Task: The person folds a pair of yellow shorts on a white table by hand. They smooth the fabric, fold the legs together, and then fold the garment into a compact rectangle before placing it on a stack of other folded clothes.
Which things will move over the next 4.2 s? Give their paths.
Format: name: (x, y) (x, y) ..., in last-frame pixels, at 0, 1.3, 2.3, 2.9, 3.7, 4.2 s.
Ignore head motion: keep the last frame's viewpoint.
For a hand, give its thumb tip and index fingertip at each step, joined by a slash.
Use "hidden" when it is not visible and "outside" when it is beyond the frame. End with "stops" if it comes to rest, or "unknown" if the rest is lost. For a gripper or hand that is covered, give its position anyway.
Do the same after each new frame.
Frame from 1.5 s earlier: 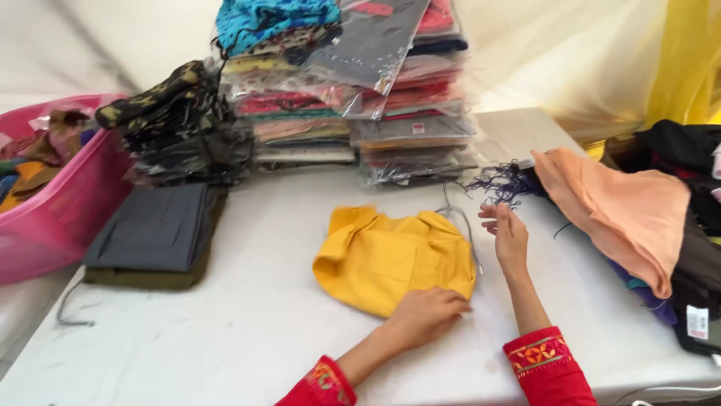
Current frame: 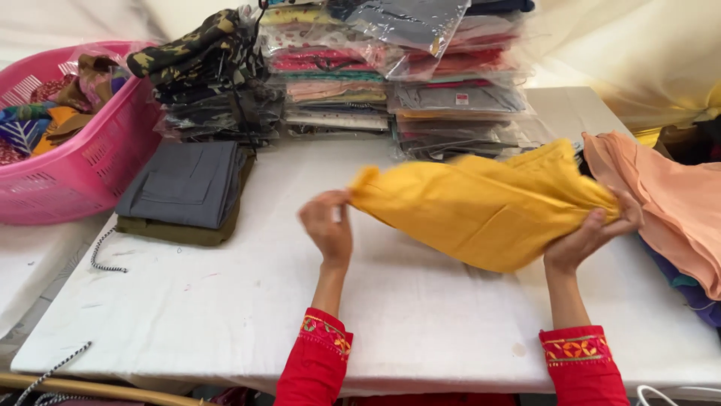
yellow cargo shorts: (490, 210) (426, 220) (424, 208) (453, 193) (448, 224) (495, 155)
left hand: (347, 197)/(345, 195) (301, 206)/(281, 198) (280, 198)/(255, 191) (291, 185)/(282, 173) (320, 215)/(310, 202) (289, 186)/(272, 158)
right hand: (598, 198)/(614, 191) (527, 214)/(529, 203) (524, 256)/(529, 194) (594, 195)/(638, 169) (579, 219)/(573, 192) (633, 157)/(665, 119)

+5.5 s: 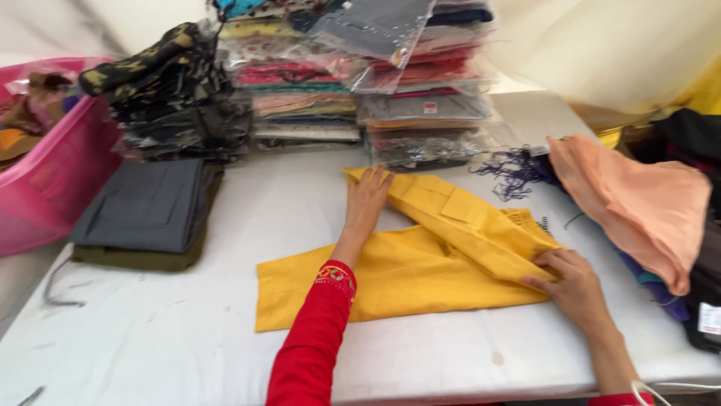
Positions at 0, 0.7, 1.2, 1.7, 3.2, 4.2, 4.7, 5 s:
yellow cargo shorts: (434, 250) (419, 271) (412, 263) (421, 266) stops
left hand: (375, 194)/(392, 171) (275, 304)/(291, 291) (295, 223)/(298, 214) (247, 306)/(258, 290) (257, 261)/(253, 261) (294, 315)/(292, 300) (277, 310)/(285, 296) (270, 302)/(283, 292)
right hand: (526, 277)/(538, 259) (537, 286)/(531, 270) (538, 276)/(534, 265) (541, 285)/(534, 269) (508, 208)/(519, 201) (511, 305)/(507, 277) (536, 302)/(504, 273) (553, 303)/(521, 275)

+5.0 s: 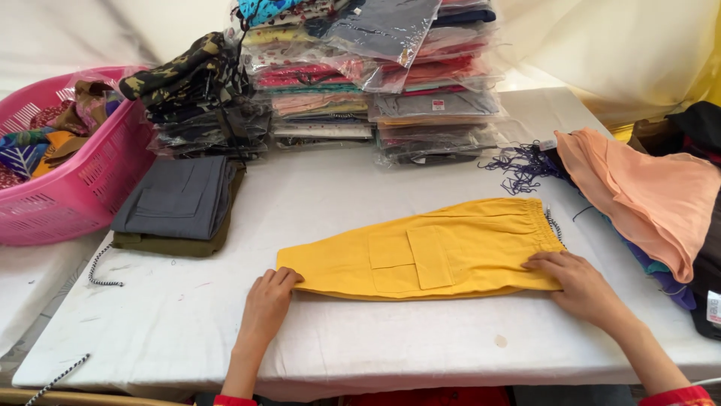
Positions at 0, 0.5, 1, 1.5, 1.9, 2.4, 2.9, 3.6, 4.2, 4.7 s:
yellow cargo shorts: (426, 255) (454, 260) (435, 259) (419, 245) (437, 257) (432, 249) (418, 242) (445, 248) (464, 247) (480, 246)
left hand: (284, 288)/(296, 279) (258, 230)/(225, 210) (284, 241)/(264, 235) (290, 261)/(271, 226) (302, 242)/(277, 223) (298, 245)/(277, 220) (289, 239)/(272, 231) (325, 222)/(320, 223) (360, 234)/(340, 213) (412, 217)/(405, 215)
right hand: (558, 291)/(526, 264) (643, 201)/(658, 174) (540, 203)/(548, 179) (420, 254)/(424, 221) (404, 261)/(410, 226) (411, 250)/(412, 228) (528, 207)/(541, 189) (420, 238)/(427, 213) (424, 229)/(425, 212) (443, 229)/(444, 203)

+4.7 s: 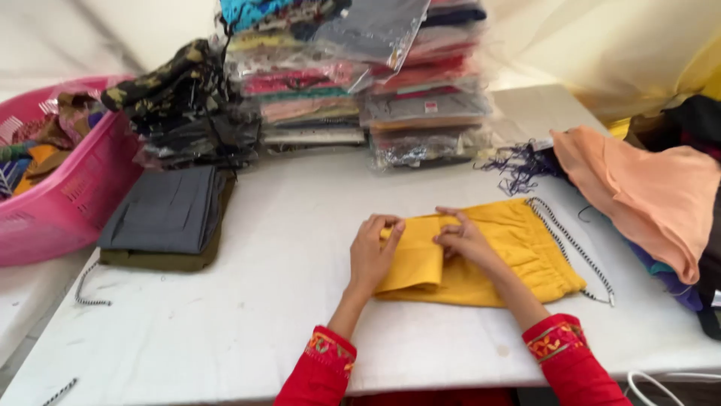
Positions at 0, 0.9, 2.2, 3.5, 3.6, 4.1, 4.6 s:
yellow cargo shorts: (473, 255) (469, 255) (404, 248) (419, 260) (417, 255) (434, 255) (452, 225)
left hand: (404, 228)/(396, 226) (385, 258)/(385, 218) (319, 213)/(301, 206) (415, 288)/(400, 224) (412, 269)/(391, 218) (420, 240)/(422, 221) (414, 239)/(405, 199)
right hand: (436, 238)/(436, 211) (434, 242)/(439, 209) (469, 208)/(470, 190) (429, 241)/(437, 202) (427, 244)/(430, 212) (445, 229)/(467, 182) (480, 219)/(482, 202)

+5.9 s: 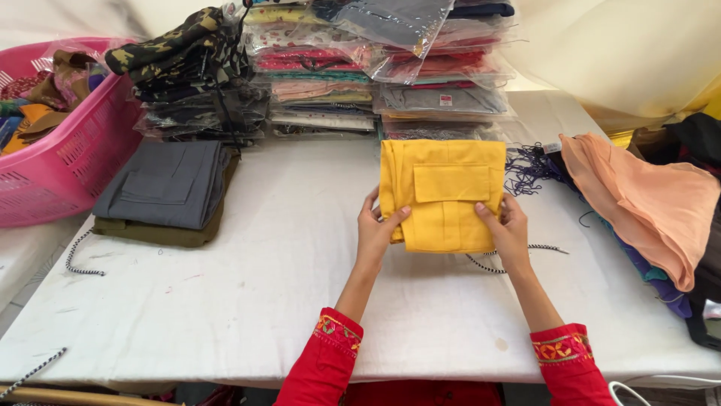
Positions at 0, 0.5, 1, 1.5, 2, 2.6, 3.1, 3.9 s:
yellow cargo shorts: (443, 196) (437, 200) (408, 195) (186, 116) (163, 170) (159, 187) stops
left hand: (407, 208)/(384, 186) (385, 212)/(397, 205) (396, 206)/(372, 180) (155, 116)/(149, 97) (148, 188)/(111, 186) (213, 161)/(163, 141) (238, 197)/(215, 167) (492, 378)/(511, 329)
right hand: (475, 207)/(479, 196) (467, 211)/(471, 197) (459, 209)/(443, 212) (460, 219)/(450, 214) (459, 228)/(452, 221) (447, 241)/(446, 224) (430, 254)/(428, 237) (433, 256)/(430, 246)

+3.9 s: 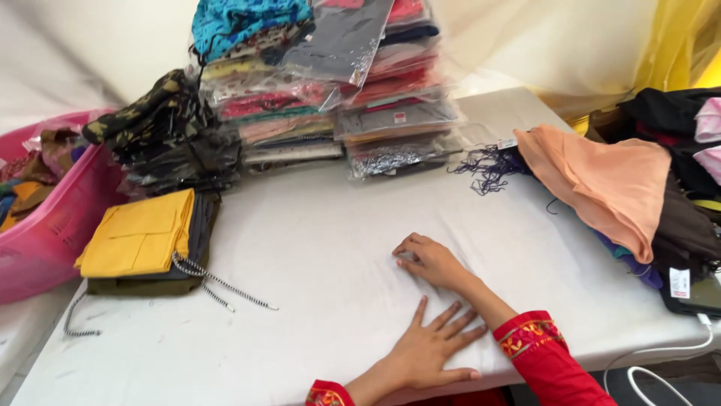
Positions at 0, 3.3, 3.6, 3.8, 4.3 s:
yellow cargo shorts: hidden hidden hidden (274, 291) (191, 263)
right hand: (400, 265)/(397, 257) (368, 253)/(383, 229) (365, 258)/(379, 234) (365, 268)/(376, 240) (363, 250)/(371, 228)

